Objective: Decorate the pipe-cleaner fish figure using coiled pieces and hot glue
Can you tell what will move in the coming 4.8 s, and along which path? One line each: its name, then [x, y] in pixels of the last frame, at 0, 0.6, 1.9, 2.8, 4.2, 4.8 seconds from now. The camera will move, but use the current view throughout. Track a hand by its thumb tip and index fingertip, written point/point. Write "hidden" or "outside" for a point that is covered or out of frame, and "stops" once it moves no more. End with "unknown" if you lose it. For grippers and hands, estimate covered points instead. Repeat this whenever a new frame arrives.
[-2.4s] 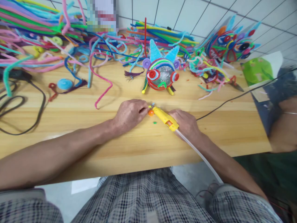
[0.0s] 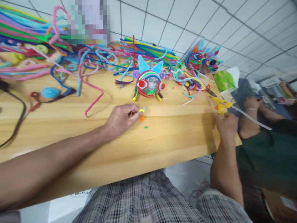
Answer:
yellow pipe-cleaner coil: [142, 111] [144, 114] [144, 111] [145, 114] [145, 118] [143, 114]
tiny light-blue pipe-cleaner scrap: [144, 108] [148, 112] [176, 103] [172, 105] stops
left hand: [140, 113]/[138, 117] [143, 115]/[142, 118] [145, 113]/[141, 117] [148, 118]/[141, 120] [146, 121]/[144, 122] [148, 115]/[137, 112]
right hand: [212, 113]/[221, 116] [148, 112]/[144, 112] [176, 102]/[179, 106] [149, 113]/[150, 115] [168, 101]/[169, 106] [152, 111]/[153, 112]

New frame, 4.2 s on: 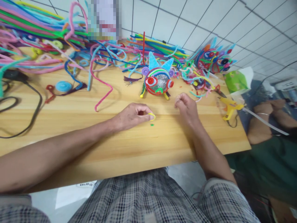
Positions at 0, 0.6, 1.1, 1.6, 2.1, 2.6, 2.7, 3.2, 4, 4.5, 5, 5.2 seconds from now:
yellow pipe-cleaner coil: [152, 116] [152, 111] [153, 108] [153, 109] [154, 109] [154, 108] [154, 108] [156, 109] [154, 109] [153, 112] stops
left hand: [154, 118]/[151, 120] [157, 112]/[146, 109] [155, 109]/[150, 107] [153, 110]/[150, 110] [156, 110]/[152, 108] [156, 113]/[151, 109] [156, 112]/[151, 109] [156, 114]/[154, 108] [155, 112]/[153, 109] [152, 112]/[154, 112] [155, 114]/[153, 113] [155, 113]/[152, 114]
right hand: [176, 100]/[177, 105] [160, 109]/[162, 110] [153, 107]/[157, 111] [154, 109]/[157, 112] [154, 107]/[156, 106] [154, 108]/[153, 105] [155, 109]/[153, 106] [156, 109]/[154, 104] [155, 111]/[153, 107] [154, 110]/[156, 106] [155, 110]/[154, 107] [153, 110]/[153, 107]

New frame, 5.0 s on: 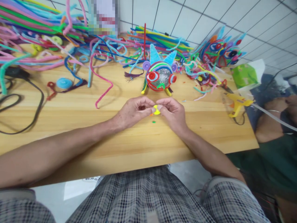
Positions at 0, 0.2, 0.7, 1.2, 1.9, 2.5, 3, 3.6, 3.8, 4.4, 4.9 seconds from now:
right hand: [157, 106]/[156, 104] [155, 106]/[154, 104] [157, 105]/[156, 105] [154, 107]/[157, 108] [154, 108]/[159, 103] [155, 112]/[152, 108] [156, 111]/[153, 106] [155, 109]/[155, 111] [158, 107]/[157, 108] stops

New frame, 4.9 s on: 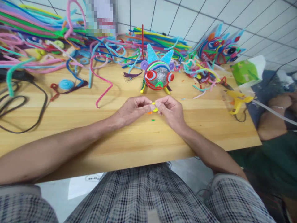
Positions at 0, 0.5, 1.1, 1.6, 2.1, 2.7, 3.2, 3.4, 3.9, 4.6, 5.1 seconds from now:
yellow hot glue gun: [240, 98] [240, 98] [240, 98] [240, 98] [240, 98] [240, 98] [240, 98] [241, 98] [225, 97] [166, 106] [165, 107]
yellow pipe-cleaner coil: [155, 107] [154, 104] [153, 103] [147, 108] [147, 108] [147, 108] [147, 108] [147, 108] [148, 108] [148, 109] [150, 110]
left hand: [158, 108]/[152, 111] [158, 104]/[151, 107] [150, 101]/[149, 102] [146, 100]/[139, 107] unknown
right hand: [154, 101]/[155, 104] [158, 99]/[156, 100] [154, 102]/[153, 101] [162, 100]/[162, 105] [146, 110]/[145, 107] [170, 99]/[166, 105] [234, 111]/[251, 111] [229, 106]/[243, 105] [212, 106]/[210, 104] [170, 113]/[170, 113] [170, 114]/[168, 113]

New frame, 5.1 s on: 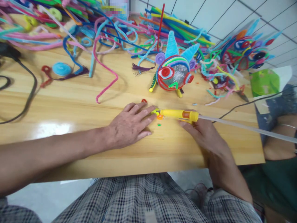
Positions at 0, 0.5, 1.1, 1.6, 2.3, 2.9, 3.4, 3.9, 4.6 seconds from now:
yellow hot glue gun: [179, 115] [178, 115] [178, 115] [178, 116] [283, 112] [255, 114] [254, 116] stops
right hand: [180, 122]/[177, 119] [180, 122]/[178, 119] [179, 123]/[177, 120] [180, 123]/[178, 120] [250, 120]/[247, 114] [244, 115]/[244, 115] [215, 122]/[217, 119] [161, 119]/[160, 118] [164, 115]/[163, 111]

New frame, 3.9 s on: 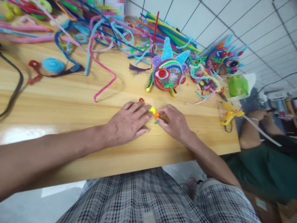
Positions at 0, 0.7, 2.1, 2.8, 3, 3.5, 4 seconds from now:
orange pipe-cleaner coil: [157, 115] [159, 110] [157, 109] [153, 110] stops
right hand: [157, 117]/[156, 116] [160, 113]/[159, 109] [158, 111]/[156, 110] [154, 111]/[151, 110] stops

